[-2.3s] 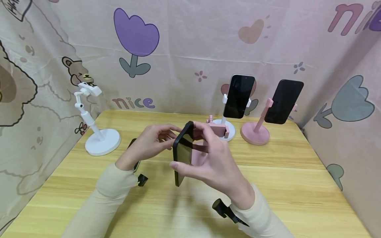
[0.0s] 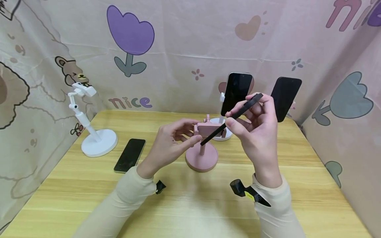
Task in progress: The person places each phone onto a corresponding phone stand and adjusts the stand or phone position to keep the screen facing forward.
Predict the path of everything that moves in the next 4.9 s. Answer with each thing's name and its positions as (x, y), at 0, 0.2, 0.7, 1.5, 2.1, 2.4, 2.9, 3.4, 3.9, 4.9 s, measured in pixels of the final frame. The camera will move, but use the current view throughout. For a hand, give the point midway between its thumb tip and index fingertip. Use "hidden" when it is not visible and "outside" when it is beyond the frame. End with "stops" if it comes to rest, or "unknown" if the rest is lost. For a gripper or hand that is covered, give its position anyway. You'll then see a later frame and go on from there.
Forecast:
black smartphone: (232, 119) (235, 118) (232, 112) (229, 109) (230, 108) (229, 108) (225, 108) (223, 108) (217, 107) (216, 109)
right hand: (234, 109) (237, 106) (232, 100) (226, 95) (227, 94) (224, 96) (219, 93) (215, 94) (208, 93) (208, 95)

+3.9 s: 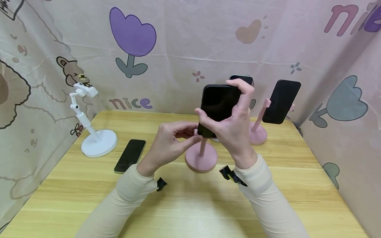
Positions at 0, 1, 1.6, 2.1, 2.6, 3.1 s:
black smartphone: (219, 109) (218, 111) (215, 119) (214, 123) (214, 125) (214, 127)
right hand: (210, 95) (210, 97) (215, 103) (217, 106) (214, 110) (212, 118)

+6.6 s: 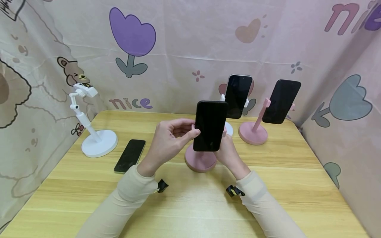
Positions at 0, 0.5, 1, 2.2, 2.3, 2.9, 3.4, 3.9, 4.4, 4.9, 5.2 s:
black smartphone: (210, 126) (205, 122) (200, 117) (190, 106) (189, 104) (186, 99) (185, 95) stops
pink phone stand: (201, 155) (198, 151) (195, 146) (188, 134) (187, 133) (185, 127) (184, 123) stops
left hand: (195, 129) (190, 125) (184, 122) (171, 121) (170, 121) (170, 125) (170, 128) (165, 128) (153, 125) (134, 123) (122, 124)
right hand: (206, 137) (203, 136) (198, 131) (190, 123) (189, 121) (186, 116) (185, 113) (183, 112) (181, 120) (167, 131) (162, 132)

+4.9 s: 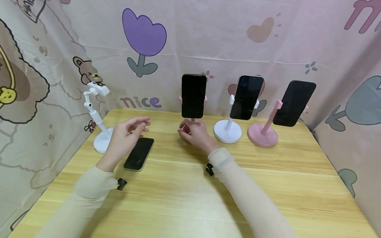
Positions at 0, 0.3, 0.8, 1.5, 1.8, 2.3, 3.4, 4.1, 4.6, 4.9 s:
white phone stand with jointed arm: (99, 120) (99, 120) (99, 120) (99, 120) (99, 121) (99, 120) (105, 124) (120, 128) (130, 131) (135, 133)
left hand: (143, 122) (132, 123) (111, 124) (82, 117) (85, 114) (92, 115) (102, 118) (117, 119) (127, 122) (132, 125)
right hand: (175, 130) (170, 131) (160, 129) (140, 134) (137, 135) (132, 137) (121, 138) (122, 138) (129, 142) (132, 145)

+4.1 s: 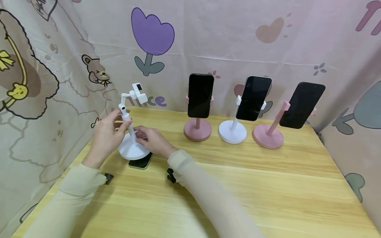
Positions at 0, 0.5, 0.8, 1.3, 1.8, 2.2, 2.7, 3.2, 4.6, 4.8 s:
white phone stand with jointed arm: (129, 126) (138, 129) (142, 132) (148, 136) (154, 139) (160, 142) (167, 144) (177, 145) (210, 148) (212, 148)
left hand: (124, 117) (134, 120) (138, 123) (145, 127) (152, 130) (158, 134) (164, 136) (167, 137) (165, 144) (166, 145)
right hand: (128, 136) (135, 140) (138, 143) (143, 147) (148, 149) (153, 152) (161, 154) (171, 154) (202, 154) (205, 154)

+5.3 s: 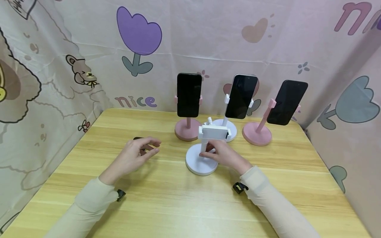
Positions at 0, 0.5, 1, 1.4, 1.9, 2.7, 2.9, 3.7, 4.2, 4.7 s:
black smartphone with pale green edge: (142, 150) (142, 150) (142, 150) (142, 150) (135, 155) (136, 153) (137, 155) (144, 163) (148, 168) (142, 171)
left hand: (155, 148) (146, 143) (136, 142) (132, 144) (128, 153) (128, 163) (129, 166) (137, 170) (141, 172) (136, 158)
right hand: (197, 152) (201, 157) (189, 171) (177, 174) (170, 170) (163, 166) (161, 167) (156, 166) (154, 165) (147, 168)

